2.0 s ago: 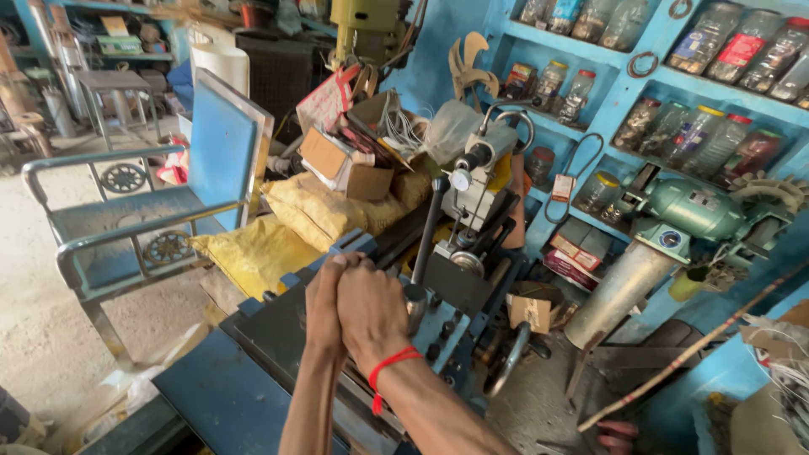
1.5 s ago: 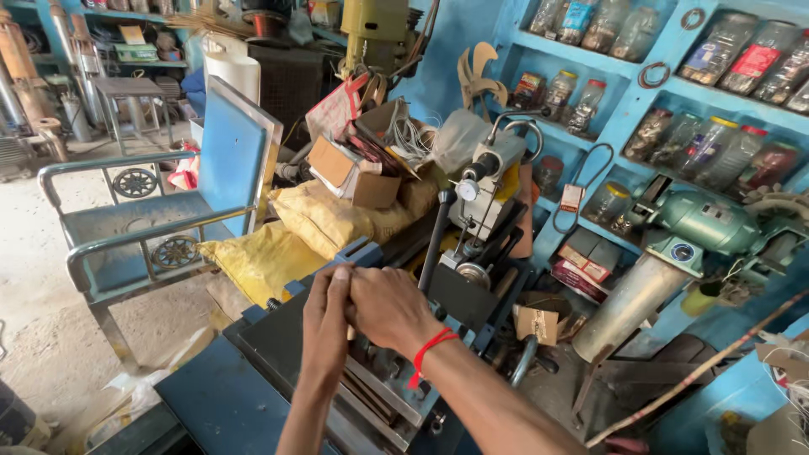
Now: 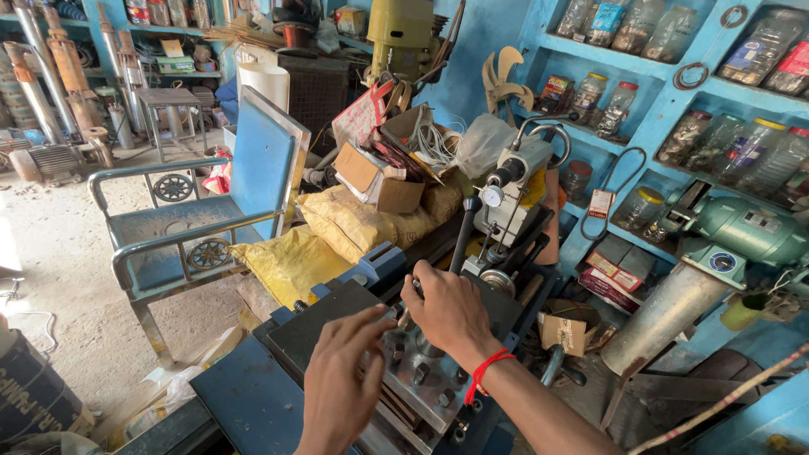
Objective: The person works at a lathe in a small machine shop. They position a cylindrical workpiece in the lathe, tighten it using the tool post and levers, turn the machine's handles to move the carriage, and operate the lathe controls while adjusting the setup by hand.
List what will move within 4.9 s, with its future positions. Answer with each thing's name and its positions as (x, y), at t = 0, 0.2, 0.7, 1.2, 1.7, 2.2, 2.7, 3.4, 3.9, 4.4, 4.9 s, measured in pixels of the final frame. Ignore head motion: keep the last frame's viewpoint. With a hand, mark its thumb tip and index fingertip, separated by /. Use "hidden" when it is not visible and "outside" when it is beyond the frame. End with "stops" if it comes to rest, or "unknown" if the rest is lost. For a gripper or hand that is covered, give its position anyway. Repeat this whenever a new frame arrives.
steel T-handle socket wrench: (412, 301) (411, 302) (411, 302) (412, 300) (413, 298) (425, 343) (425, 342) (425, 339) (433, 302) (419, 313) (422, 316)
left hand: (383, 347)/(390, 321) (397, 357)/(403, 340) (417, 383)/(429, 364) (424, 379)/(428, 363) (428, 372)/(430, 361) (390, 353)/(391, 323) (420, 371)/(406, 317) (423, 380)/(415, 347) (434, 372)/(421, 352) (323, 319)/(311, 328) (324, 316)/(346, 322)
right hand: (407, 278)/(421, 285) (407, 277)/(421, 285) (406, 277)/(420, 283) (408, 277)/(421, 280) (410, 275)/(422, 279) (421, 308)/(438, 313) (422, 310)/(436, 316) (418, 303)/(432, 314) (427, 270)/(439, 283) (416, 286)/(427, 297) (416, 289)/(426, 295)

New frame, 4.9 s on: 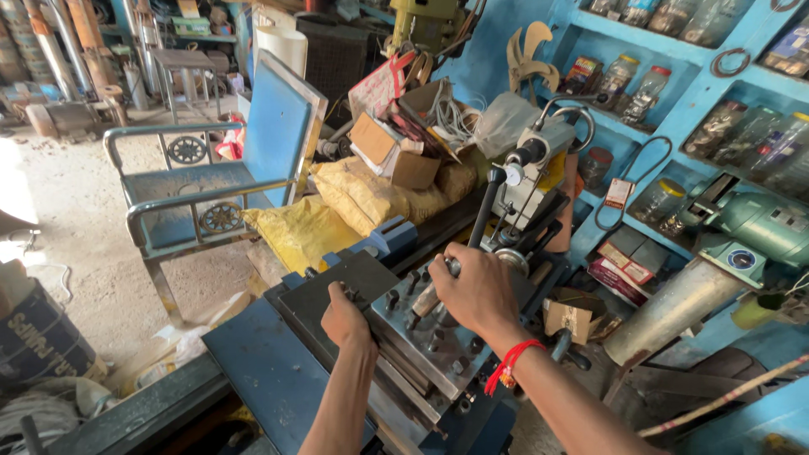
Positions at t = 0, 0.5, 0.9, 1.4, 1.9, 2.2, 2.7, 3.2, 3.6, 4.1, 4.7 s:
left hand: (336, 281)/(357, 290) (339, 279)/(362, 295) (325, 290)/(353, 296) stops
right hand: (434, 258)/(443, 265) (433, 264)/(440, 270) (432, 263)/(443, 270) (433, 263)/(443, 272) (435, 261)/(448, 274) (436, 260)/(449, 274) (436, 261)/(450, 278) stops

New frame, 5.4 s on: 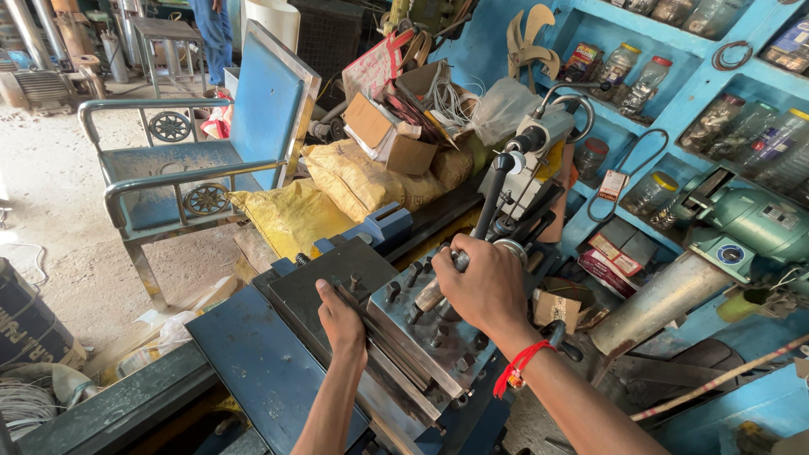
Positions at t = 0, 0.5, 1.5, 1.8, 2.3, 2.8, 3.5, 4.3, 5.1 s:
steel T-handle socket wrench: (444, 281) (444, 280) (444, 280) (445, 281) (445, 279) (444, 275) (412, 264) (398, 265) (383, 290)
left hand: (316, 278)/(357, 284) (318, 279)/(357, 285) (318, 279)/(356, 290) (319, 279)/(356, 296) (314, 283)/(357, 286) (352, 293)/(333, 276) (398, 298)/(375, 249) (402, 288)/(392, 256) (391, 296)/(394, 254)
right hand: (440, 250)/(455, 265) (441, 252)/(456, 269) (442, 251)/(456, 266) (443, 252)/(456, 262) (443, 250)/(456, 263) (441, 247)/(452, 257) (396, 239)/(421, 243) (394, 269)/(408, 234) (375, 324)/(392, 294)

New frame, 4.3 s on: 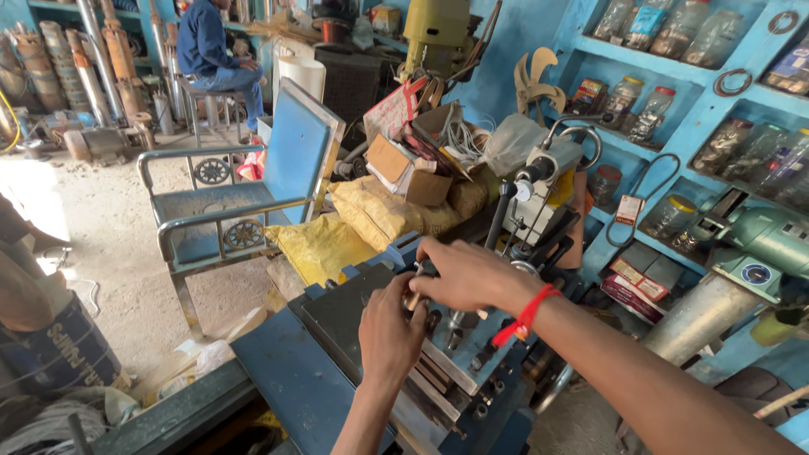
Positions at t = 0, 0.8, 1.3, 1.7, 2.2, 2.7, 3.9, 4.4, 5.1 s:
steel T-handle socket wrench: (420, 284) (407, 306) (402, 305) (394, 304) (400, 291) (401, 296) (396, 285) (422, 289) (432, 326)
left hand: (423, 305)/(414, 277) (414, 313)/(415, 275) (414, 320)/(411, 302) (424, 318)/(422, 301) (427, 314)/(426, 294) (421, 316)/(422, 293) (412, 302)/(412, 301) (435, 294)/(433, 274) (438, 312)/(428, 294)
right hand: (416, 286)/(427, 257) (400, 334)/(415, 308) (385, 336)/(398, 309) (375, 325)/(399, 301) (390, 315)/(400, 288) (399, 316)/(410, 281) (378, 303)/(426, 282) (428, 298)/(444, 273) (441, 330)/(440, 293)

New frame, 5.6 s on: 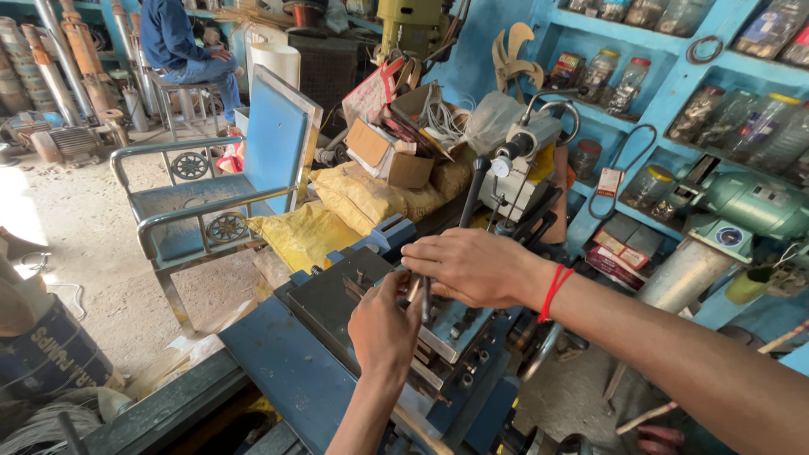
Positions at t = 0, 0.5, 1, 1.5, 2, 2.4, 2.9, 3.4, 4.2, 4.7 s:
steel T-handle socket wrench: (423, 291) (417, 274) (418, 276) (419, 263) (417, 252) (417, 253) (418, 257) (421, 250) (434, 268) (445, 265)
left hand: (422, 287)/(405, 274) (422, 297)/(402, 280) (431, 288)/(407, 273) (458, 252)/(410, 271) (435, 249)/(408, 260) (437, 248)/(415, 267) (435, 256)/(411, 277) (431, 242)/(400, 226) (446, 266)/(444, 275) (482, 266)/(447, 274)
right hand: (431, 293)/(407, 258) (401, 240)/(421, 251) (437, 272)/(391, 245) (443, 256)/(401, 243) (434, 260)/(388, 237) (424, 263)/(401, 240) (422, 278)/(400, 240) (424, 275)/(391, 224) (435, 305)/(415, 241) (465, 292)/(409, 246)

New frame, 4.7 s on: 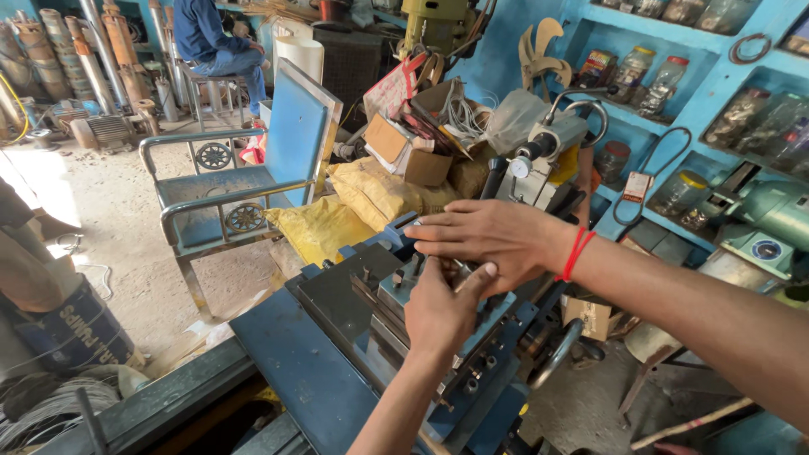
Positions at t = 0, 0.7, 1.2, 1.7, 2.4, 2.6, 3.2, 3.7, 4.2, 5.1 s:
steel T-handle socket wrench: (455, 267) (449, 287) (472, 288) (485, 292) (489, 290) (496, 292) (496, 294) (502, 304) (475, 292) (458, 283)
left hand: (493, 270)/(457, 275) (449, 270)/(462, 286) (458, 269)/(467, 278) (489, 248)/(469, 280) (500, 265)/(468, 293) (502, 274)/(473, 293) (496, 275)/(475, 297) (497, 272)/(478, 298) (461, 269)/(451, 263) (446, 243)/(463, 284)
right hand: (474, 296)/(419, 245) (452, 312)/(473, 273) (476, 299)/(502, 306) (488, 294)/(499, 314) (486, 300)/(487, 328) (495, 321)/(505, 344) (448, 319)/(509, 342) (443, 322)/(495, 351) (457, 315)/(494, 327) (461, 279)/(476, 317)

